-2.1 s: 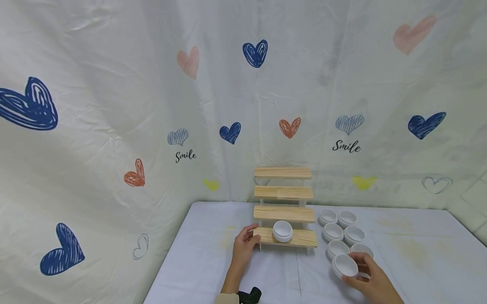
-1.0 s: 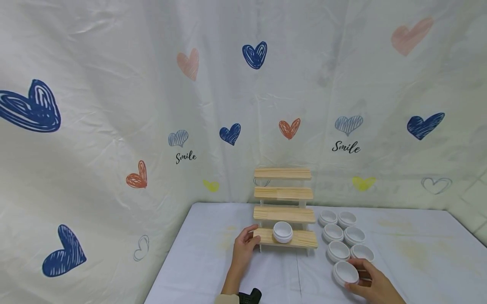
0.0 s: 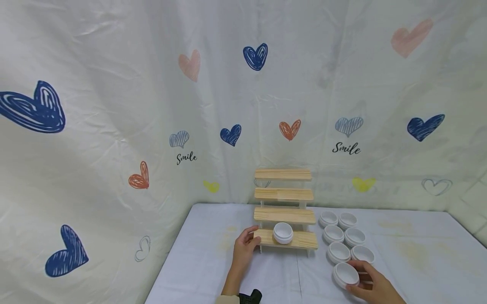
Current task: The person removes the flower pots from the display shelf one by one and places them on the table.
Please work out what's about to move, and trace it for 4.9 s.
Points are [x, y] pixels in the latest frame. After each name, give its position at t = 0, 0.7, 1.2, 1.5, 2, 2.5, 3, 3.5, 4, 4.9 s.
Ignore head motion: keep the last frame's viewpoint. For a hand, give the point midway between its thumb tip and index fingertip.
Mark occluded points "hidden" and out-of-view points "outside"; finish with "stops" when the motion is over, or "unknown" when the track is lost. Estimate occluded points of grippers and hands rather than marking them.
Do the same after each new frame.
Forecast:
right hand: [354, 275] [347, 254] [314, 235] [304, 231] [299, 230] [295, 232] [293, 233] [289, 233] [290, 234] [294, 232]

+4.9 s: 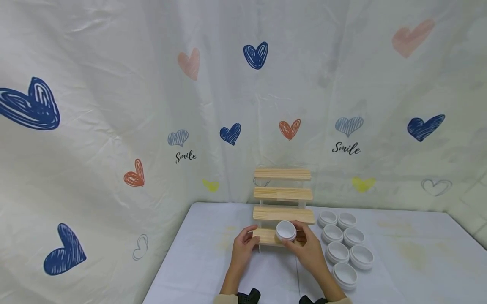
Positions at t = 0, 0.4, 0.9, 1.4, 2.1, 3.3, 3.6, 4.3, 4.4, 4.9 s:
small white flower pot: [285, 231] [286, 231] [287, 228] [293, 228] [270, 268] [280, 272] [310, 263] [356, 264] [359, 266] [372, 276]
right hand: [293, 232] [294, 232] [294, 229] [300, 228] [308, 244] [288, 279] [314, 266] [356, 264] [359, 266] [374, 275]

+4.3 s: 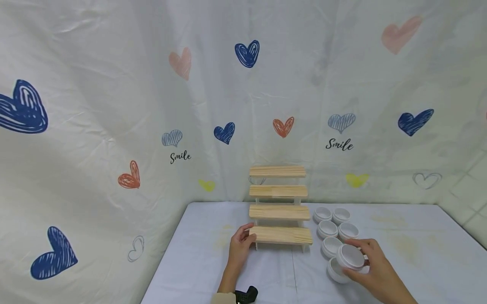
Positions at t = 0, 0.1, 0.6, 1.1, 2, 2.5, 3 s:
small white flower pot: [350, 258] [354, 260] [366, 269] [369, 273] stops
right hand: [350, 258] [353, 260] [367, 268] [370, 271] [372, 275] stops

